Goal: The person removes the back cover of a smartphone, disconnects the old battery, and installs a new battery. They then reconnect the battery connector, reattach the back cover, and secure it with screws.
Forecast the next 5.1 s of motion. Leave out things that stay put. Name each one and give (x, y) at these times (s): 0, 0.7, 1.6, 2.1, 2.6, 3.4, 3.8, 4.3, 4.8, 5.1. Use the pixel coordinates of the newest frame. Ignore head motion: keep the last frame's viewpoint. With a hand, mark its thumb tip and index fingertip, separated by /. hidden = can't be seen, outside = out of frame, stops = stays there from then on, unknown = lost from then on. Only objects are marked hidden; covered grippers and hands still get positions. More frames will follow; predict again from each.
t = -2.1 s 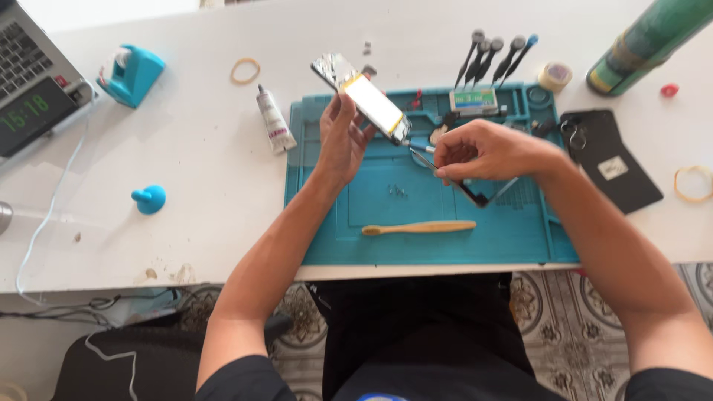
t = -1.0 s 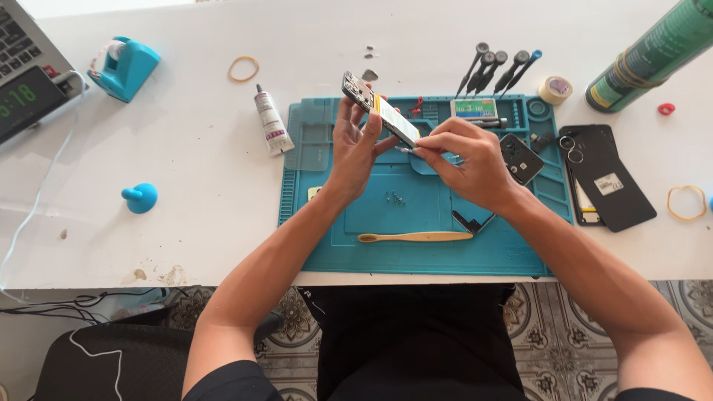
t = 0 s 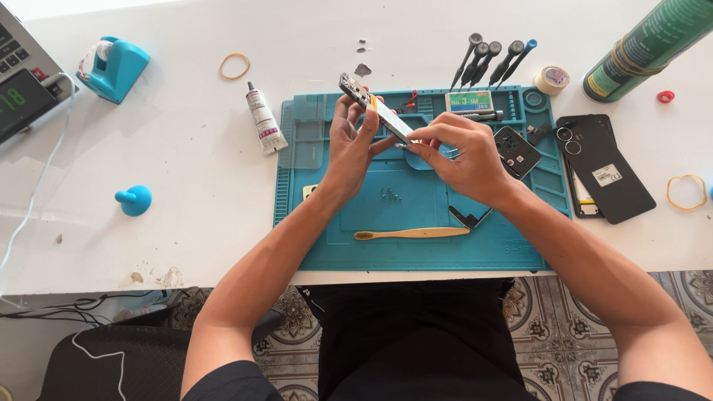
opened smartphone with exposed battery: (379, 111) (378, 110) (376, 112) (383, 102) (379, 94) (379, 91) (385, 95) (384, 93) (388, 96) (379, 95)
left hand: (373, 112)/(367, 89) (375, 118)/(362, 86) (358, 109)/(366, 96) (379, 114)/(389, 111) (372, 109)/(383, 105) (370, 111)/(382, 107) (373, 114)/(384, 106) (391, 127)/(385, 102) (397, 132)/(392, 107) (376, 112)/(379, 101)
right hand: (412, 151)/(409, 138) (410, 151)/(409, 140) (404, 163)/(392, 136) (415, 157)/(395, 133) (406, 161)/(421, 98) (421, 129)/(414, 149) (423, 133)/(415, 146) (416, 145)/(412, 150) (415, 146)/(410, 152) (432, 130)/(429, 147)

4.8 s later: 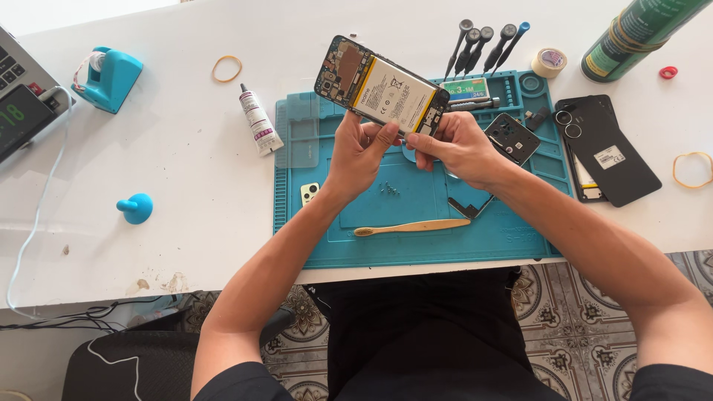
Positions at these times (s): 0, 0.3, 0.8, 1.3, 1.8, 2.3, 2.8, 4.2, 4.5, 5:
opened smartphone with exposed battery: (382, 89) (373, 88) (349, 90) (383, 114) (399, 125) (419, 141) (417, 136) (424, 134) stops
black phone midframe cover: (510, 141) (510, 141) (506, 147) (479, 110) (459, 102) (455, 103) (446, 95) (436, 92) (437, 93) (429, 92)
left hand: (394, 125)/(387, 100) (371, 106)/(374, 94) (356, 103)/(352, 88) (359, 104)/(398, 95) (383, 114)/(415, 111) (422, 158)/(420, 119) (424, 182)/(417, 113) (429, 174)/(424, 114) (426, 162)/(426, 110) (394, 123)/(431, 112)
right hand: (412, 138)/(408, 145) (429, 121)/(427, 138) (491, 159)/(525, 115) (464, 129)/(463, 82) (434, 111)/(450, 59) (430, 113)/(450, 61) (452, 84)/(455, 43) (443, 93)/(453, 54) (448, 88)/(454, 56) (439, 91)/(449, 62)

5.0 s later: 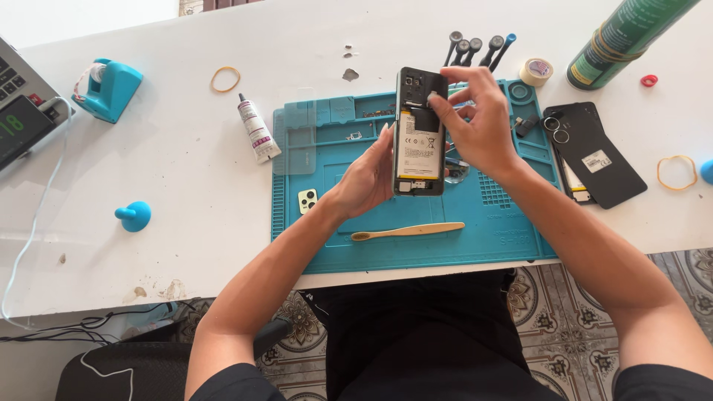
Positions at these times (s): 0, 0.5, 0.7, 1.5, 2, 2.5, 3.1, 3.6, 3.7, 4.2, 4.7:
opened smartphone with exposed battery: (420, 138) (377, 112) (373, 115) (381, 106) (383, 105) (395, 101) (393, 103) (391, 101) (392, 101) (402, 96) (404, 92)
black phone midframe cover: (422, 100) (355, 96) (349, 101) (356, 100) (358, 101) (370, 98) (367, 98) (364, 97) (365, 97) stops
left hand: (389, 131)/(425, 121) (385, 132)/(360, 85) (388, 132)/(357, 90) (345, 100)/(351, 85) (347, 105)/(346, 84) (362, 107)/(357, 80) (364, 111)/(372, 92) (364, 112)/(362, 90) (363, 113)/(361, 89) (367, 116)/(345, 72) (375, 124)/(341, 64)
right hand: (432, 100)/(441, 72) (402, 166)/(397, 110) (401, 154)/(390, 124) (423, 118)/(410, 101) (426, 112)/(414, 99) (434, 107)/(424, 97) (435, 116)/(418, 104) (431, 119)/(414, 106) (427, 123)/(414, 106) (459, 79)/(470, 49) (446, 92)/(431, 95)

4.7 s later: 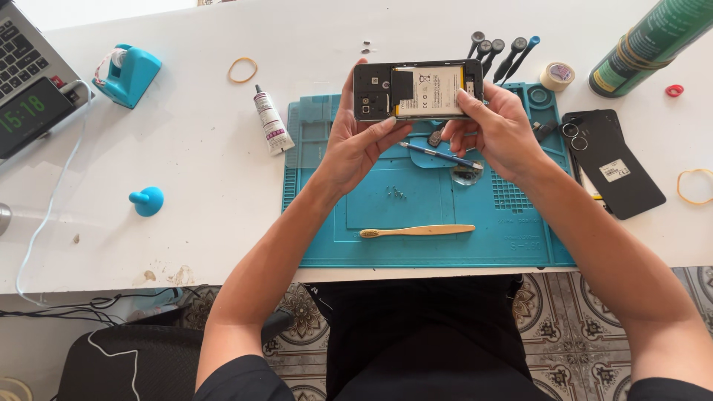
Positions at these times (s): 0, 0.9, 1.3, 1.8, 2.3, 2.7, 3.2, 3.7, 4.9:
opened smartphone with exposed battery: (420, 90) (418, 95) (419, 97) (419, 98) (418, 99) (418, 105) (421, 106) (416, 110) (420, 129)
black phone midframe cover: (384, 90) (382, 95) (382, 98) (384, 97) (384, 100) (382, 109) (384, 110) (381, 114) (387, 130)
left hand: (390, 121)/(358, 60) (396, 120)/(367, 67) (402, 122)/(376, 81) (406, 124)/(367, 66) (350, 85)/(379, 93) (353, 88)/(369, 105) (356, 92)/(370, 108) (352, 95)/(372, 107) (366, 103)/(372, 125)
right hand: (464, 93)/(447, 95) (458, 100)/(446, 98) (454, 103)/(448, 104) (442, 120)/(449, 108) (445, 115)/(447, 106) (441, 121)/(445, 108) (486, 79)/(446, 111) (475, 84)/(446, 111) (477, 86)/(450, 111)

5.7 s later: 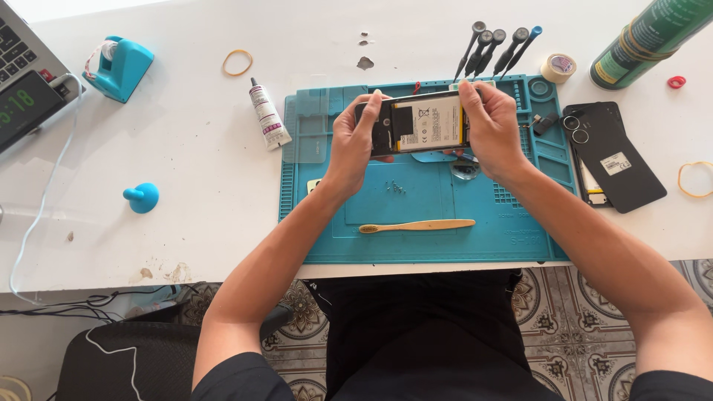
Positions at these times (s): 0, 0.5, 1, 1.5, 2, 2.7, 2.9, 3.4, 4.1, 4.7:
opened smartphone with exposed battery: (419, 123) (420, 134) (420, 128) (426, 136) (434, 123) (425, 117) (410, 110) (402, 107) (394, 109) (398, 89)
black phone midframe cover: (388, 125) (394, 135) (388, 129) (396, 138) (399, 122) (394, 113) (378, 108) (367, 105) (363, 103) (363, 78)
left hand: (374, 96)/(391, 102) (392, 108)/(397, 127) (368, 98)/(380, 116) (380, 113)/(386, 133) (361, 101)/(385, 116) (377, 99)/(392, 102) (379, 100)/(380, 101) (373, 99)/(370, 98) (368, 95)/(367, 94) (362, 91)/(366, 91)
right hand: (466, 85)/(454, 109) (445, 104)/(448, 129) (448, 98)/(450, 115) (439, 108)/(469, 121) (455, 92)/(475, 108) (484, 79)/(466, 98) (481, 76)/(451, 93) (463, 87)/(435, 102) (423, 152)/(442, 69) (425, 134)/(449, 70)

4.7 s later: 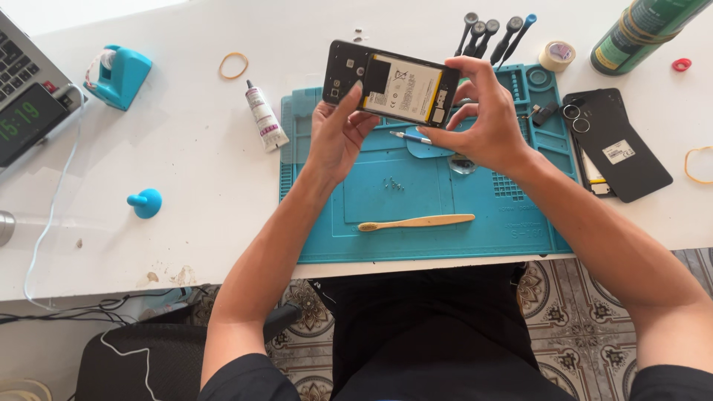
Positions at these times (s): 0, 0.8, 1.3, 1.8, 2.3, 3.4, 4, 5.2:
opened smartphone with exposed battery: (394, 85) (390, 100) (386, 99) (399, 117) (405, 114) (410, 130) (405, 106) (357, 102)
black phone midframe cover: (359, 75) (355, 90) (353, 89) (375, 106) (380, 104) (383, 127) (380, 84) (335, 80)
left hand: (358, 89)/(362, 88) (369, 112)/(336, 59) (371, 104)/(341, 64) (386, 118)/(373, 90) (373, 109)/(365, 73) (355, 101)/(363, 119) (398, 115)/(396, 104) (313, 88)/(360, 74)
right hand: (423, 129)/(445, 63) (434, 127)/(431, 90) (429, 123)/(432, 83) (412, 141)/(401, 109) (416, 136)/(397, 114) (426, 117)/(434, 118) (434, 106)/(426, 106) (428, 119)/(426, 120)

